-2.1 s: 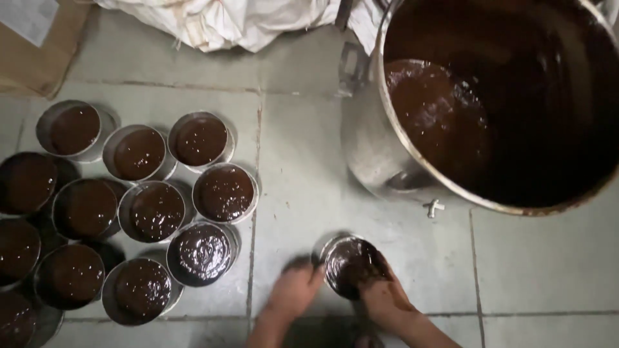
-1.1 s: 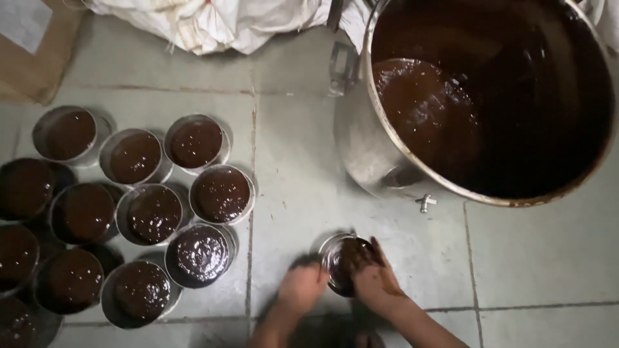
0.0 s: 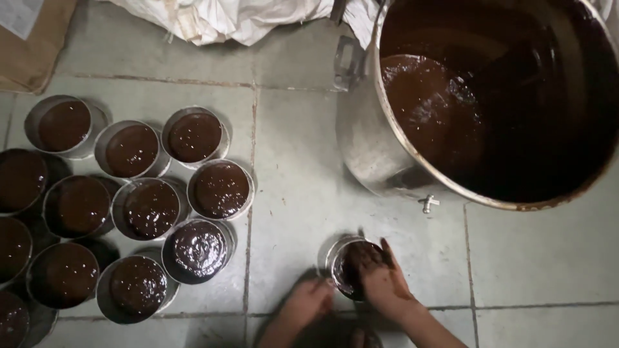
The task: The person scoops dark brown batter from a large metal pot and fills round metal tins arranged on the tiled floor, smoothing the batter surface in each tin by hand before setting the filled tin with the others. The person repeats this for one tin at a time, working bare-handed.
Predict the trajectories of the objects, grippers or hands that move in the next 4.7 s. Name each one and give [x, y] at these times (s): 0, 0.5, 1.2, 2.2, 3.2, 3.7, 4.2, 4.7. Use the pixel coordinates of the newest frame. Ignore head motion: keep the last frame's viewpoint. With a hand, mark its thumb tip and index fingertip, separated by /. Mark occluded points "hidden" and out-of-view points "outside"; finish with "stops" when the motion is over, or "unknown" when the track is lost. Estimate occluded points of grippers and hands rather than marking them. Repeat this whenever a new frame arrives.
left hand: [330, 290]/[333, 299] [313, 282]/[317, 288] [312, 273]/[315, 287] stops
right hand: [367, 283]/[359, 263] [369, 298]/[360, 270] [365, 317]/[363, 281] [388, 256]/[392, 266] [376, 281]/[363, 267] [373, 272]/[360, 260] [381, 259]/[367, 257] [376, 297]/[370, 290]

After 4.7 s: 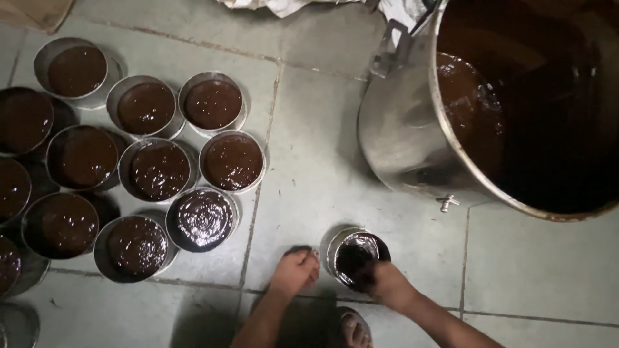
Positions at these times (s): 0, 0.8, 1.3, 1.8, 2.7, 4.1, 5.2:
right hand: [370, 282]/[365, 275] [382, 259]/[383, 260] [381, 271]/[370, 262] [369, 268]/[370, 273] [400, 289]/[378, 267] [359, 268]/[348, 255] [370, 282]/[364, 272]

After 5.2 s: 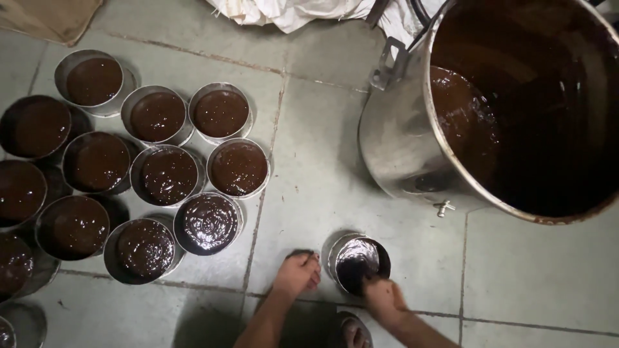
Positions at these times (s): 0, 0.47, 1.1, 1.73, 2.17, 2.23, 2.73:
right hand: [372, 290]/[366, 280] [388, 242]/[380, 250] [380, 261]/[384, 259] [373, 279]/[371, 278] [381, 294]/[367, 274] [385, 298]/[370, 271] [384, 297]/[377, 280]

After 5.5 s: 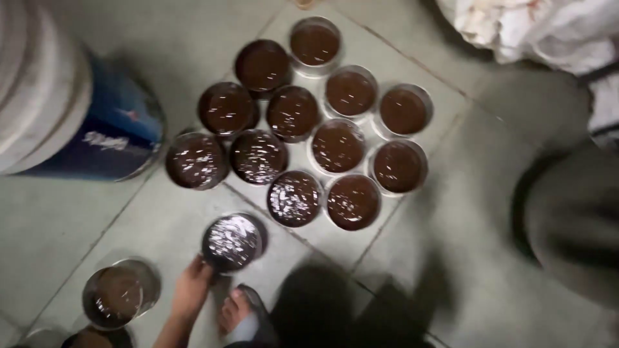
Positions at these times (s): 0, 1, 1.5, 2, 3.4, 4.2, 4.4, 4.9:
round metal tin of batter: [234, 242] [415, 282] [394, 263] [397, 254] [401, 256] [403, 258] [397, 258] [398, 253]
left hand: [209, 261]/[208, 251] [387, 274]/[377, 272] [371, 255]/[360, 261] [376, 250]/[364, 257] [382, 248]/[369, 255] [383, 253]/[368, 255] [374, 265]/[362, 271] [379, 252]/[368, 252]

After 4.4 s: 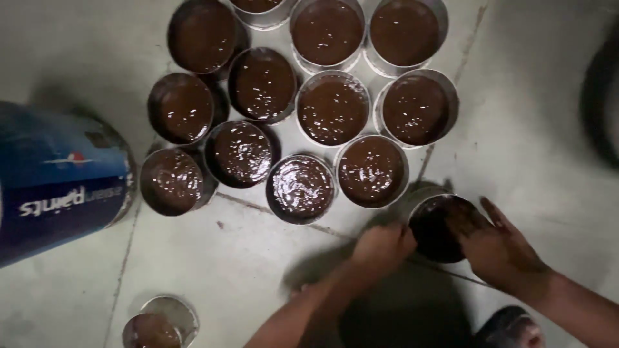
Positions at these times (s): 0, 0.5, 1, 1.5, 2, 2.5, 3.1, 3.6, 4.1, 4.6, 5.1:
left hand: [412, 235]/[398, 242] [415, 221]/[400, 221] [427, 263]/[422, 269] [417, 244]/[416, 237] [405, 236]/[396, 242] [398, 235]/[391, 233] [394, 236]/[388, 235] [393, 234]/[388, 233] [390, 232]/[385, 232] [387, 232]/[381, 232] [386, 230]/[380, 229]
right hand: [473, 249]/[447, 216] [450, 254]/[426, 225] [501, 246]/[478, 217] [488, 255]/[459, 222] [482, 257]/[461, 227] [482, 212]/[453, 207] [454, 242]/[436, 238] [479, 226]/[468, 215] [476, 211]/[460, 206] [465, 203]/[450, 198] [450, 245]/[441, 244]

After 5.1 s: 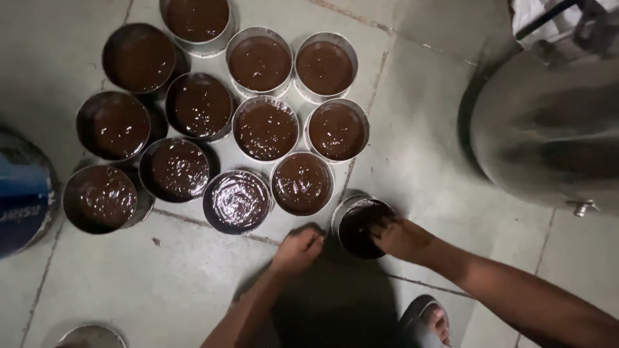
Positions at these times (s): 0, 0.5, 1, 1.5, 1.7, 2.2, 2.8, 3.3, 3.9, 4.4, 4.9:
left hand: [322, 239]/[317, 239] [322, 241]/[319, 239] [321, 240]/[317, 240] [322, 241]/[318, 242] [323, 240]/[319, 241] [316, 238]/[315, 233] [323, 234]/[323, 229] [328, 235]/[328, 229] [327, 238]/[323, 236] stops
right hand: [374, 247]/[368, 247] [383, 227]/[372, 225] [366, 245]/[356, 239] [389, 205]/[389, 212] [391, 221]/[397, 223] outside outside outside [614, 285]/[519, 265] [382, 235]/[371, 220] [382, 201]/[372, 204]

